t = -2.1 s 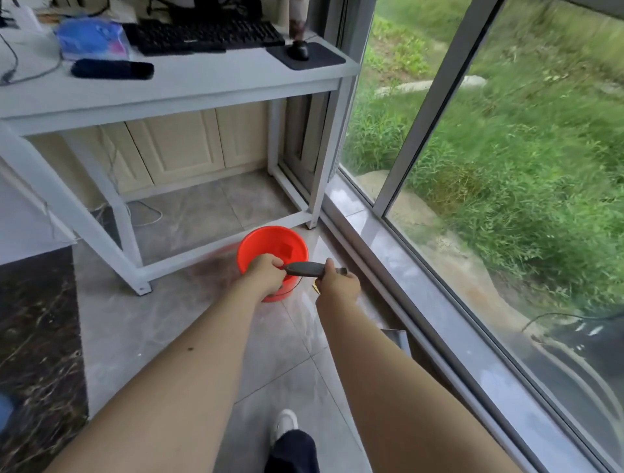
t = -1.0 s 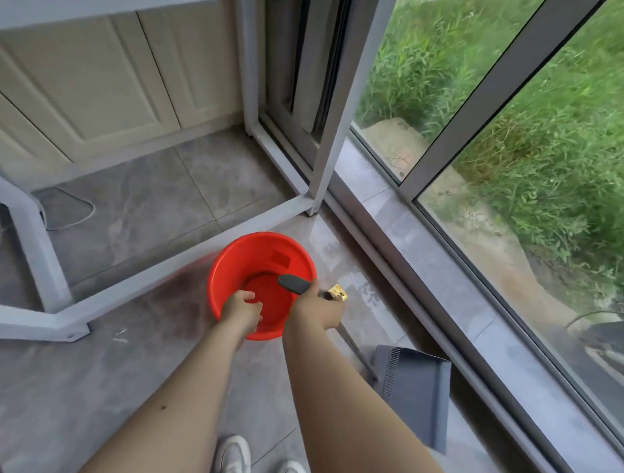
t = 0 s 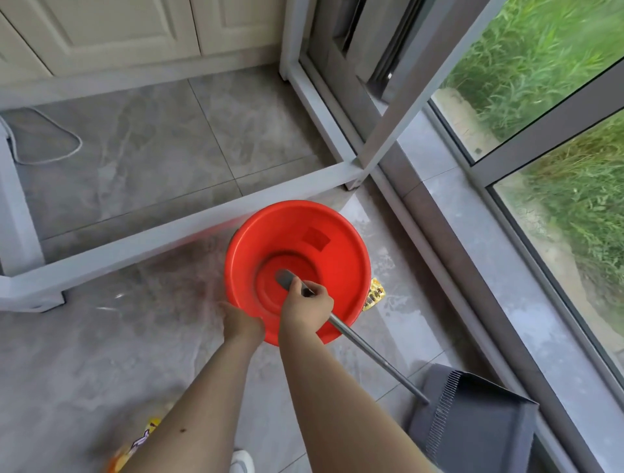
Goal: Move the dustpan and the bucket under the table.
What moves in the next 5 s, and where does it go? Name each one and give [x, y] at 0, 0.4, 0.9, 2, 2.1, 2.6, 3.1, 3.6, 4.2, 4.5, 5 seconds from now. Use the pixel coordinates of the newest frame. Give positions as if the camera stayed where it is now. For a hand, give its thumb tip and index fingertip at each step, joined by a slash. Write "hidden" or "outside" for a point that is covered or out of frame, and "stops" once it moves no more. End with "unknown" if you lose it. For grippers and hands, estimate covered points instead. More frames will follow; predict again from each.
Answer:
red plastic bucket: [297, 265] [300, 267] [288, 287] hidden hidden hidden hidden hidden hidden hidden hidden
gray long-handled dustpan: [473, 421] [477, 420] [487, 427] outside outside outside hidden hidden outside outside outside
left hand: [246, 307]/[229, 299] [263, 317]/[254, 315] [283, 321]/[282, 331] outside unknown
right hand: [299, 280]/[300, 283] [303, 280]/[301, 286] [326, 302]/[323, 308] unknown

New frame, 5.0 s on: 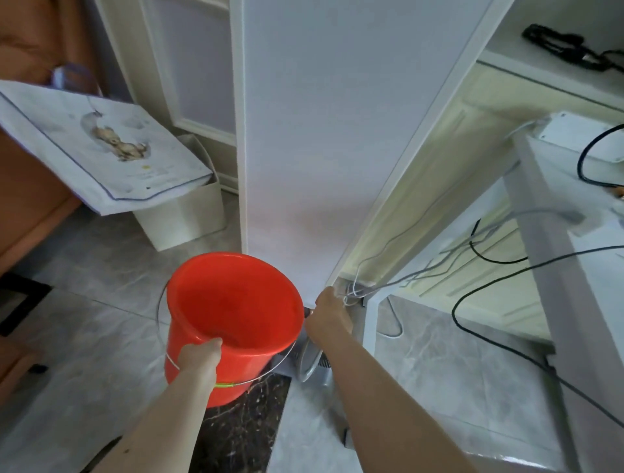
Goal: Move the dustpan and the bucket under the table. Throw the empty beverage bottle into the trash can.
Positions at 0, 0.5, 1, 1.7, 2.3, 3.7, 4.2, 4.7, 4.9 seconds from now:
red plastic bucket: [234, 322] [251, 309] [255, 309] [252, 313] [253, 323] [251, 314] [248, 305] stops
gray long-handled dustpan: [312, 365] [318, 354] [314, 355] [312, 349] stops
left hand: [220, 340]/[199, 347] [236, 324]/[219, 328] [238, 317]/[220, 322] [230, 331]/[220, 332] [230, 344]/[222, 348] [237, 341]/[226, 334] [250, 375]/[253, 364] outside/[288, 450] outside
right hand: [319, 319]/[323, 300] [339, 301]/[344, 280] [326, 303]/[341, 286] [265, 348]/[263, 335] [255, 352]/[255, 350] [259, 351]/[261, 330] [272, 386]/[271, 371] outside outside

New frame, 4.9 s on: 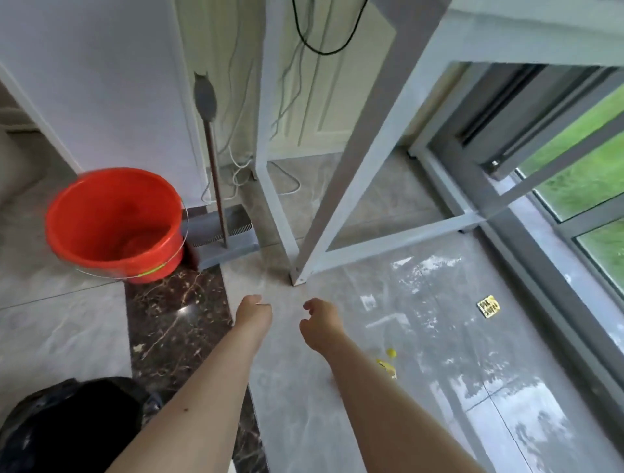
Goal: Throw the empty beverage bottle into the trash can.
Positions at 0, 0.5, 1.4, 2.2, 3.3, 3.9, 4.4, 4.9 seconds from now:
empty iced tea bottle with yellow label: [386, 370] [386, 370] [386, 370] [382, 382] [448, 397] [593, 395] outside [611, 333]
left hand: [263, 306]/[256, 295] [374, 369]/[385, 372] [410, 378]/[400, 364] [376, 366]/[363, 359] [444, 373]/[424, 368] [587, 366]/[559, 367] [618, 321]/[596, 332] [595, 308]/[577, 319]
right hand: [310, 321]/[306, 302] [417, 397]/[413, 375] [446, 411]/[445, 398] [393, 389]/[398, 385] [463, 403]/[461, 401] [612, 399]/[594, 404] outside outside/[605, 337]

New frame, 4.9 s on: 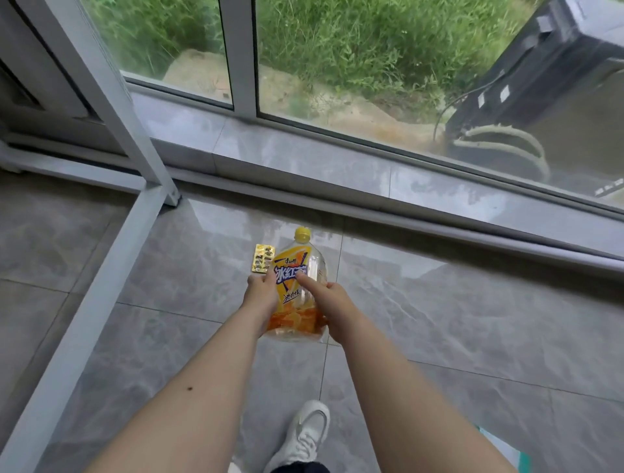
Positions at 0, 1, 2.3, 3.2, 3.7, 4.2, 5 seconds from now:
empty iced tea bottle with yellow label: [297, 288] [289, 247] [288, 251] [359, 242] [411, 230] [333, 245] outside
small yellow packet: [262, 258] [262, 258] [273, 247] [339, 222] [382, 212] [292, 242] outside
left hand: [269, 265]/[275, 279] [258, 247]/[250, 242] [273, 257]/[268, 254] [334, 223]/[334, 223] [377, 222]/[374, 216] [292, 254]/[283, 246] outside
right hand: [294, 274]/[304, 284] [281, 241]/[304, 249] [282, 242]/[302, 250] [359, 225]/[377, 245] [416, 210]/[437, 230] [327, 236]/[355, 235] outside

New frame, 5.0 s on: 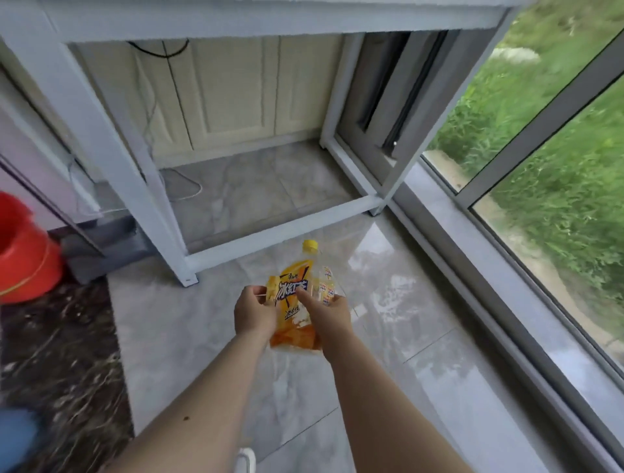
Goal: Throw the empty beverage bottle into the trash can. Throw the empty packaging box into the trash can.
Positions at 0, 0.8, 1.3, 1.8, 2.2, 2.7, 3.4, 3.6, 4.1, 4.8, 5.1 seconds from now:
empty iced tea bottle with yellow label: [300, 297] [5, 409] outside outside outside outside hidden hidden hidden hidden hidden
small yellow packet: [272, 290] outside outside outside hidden hidden hidden hidden hidden hidden hidden
left hand: [269, 300]/[265, 290] outside outside outside outside outside [156, 384]/[166, 380] [249, 406]/[256, 399] outside outside outside
right hand: [293, 289]/[313, 299] outside outside outside outside outside [187, 399]/[179, 400] [287, 441]/[276, 442] outside outside outside

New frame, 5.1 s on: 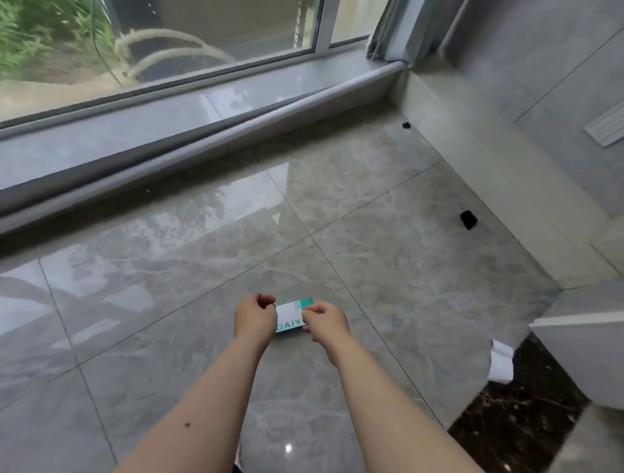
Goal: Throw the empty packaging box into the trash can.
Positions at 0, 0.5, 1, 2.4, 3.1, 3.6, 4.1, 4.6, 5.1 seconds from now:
teal and white packaging box: [291, 315] [291, 315] [291, 315] [318, 301] [427, 307] [540, 361] [614, 403] outside [623, 408]
left hand: [267, 306]/[271, 300] [284, 309]/[288, 303] [289, 316]/[286, 310] [310, 315]/[284, 296] [415, 328]/[394, 292] [531, 390]/[500, 338] outside/[584, 386] outside/[605, 397] [601, 396]/[568, 367]
right hand: [307, 315]/[302, 313] [321, 309]/[315, 308] [316, 314]/[314, 310] [333, 300]/[342, 295] [450, 312]/[462, 315] [565, 363]/[577, 364] outside outside outside

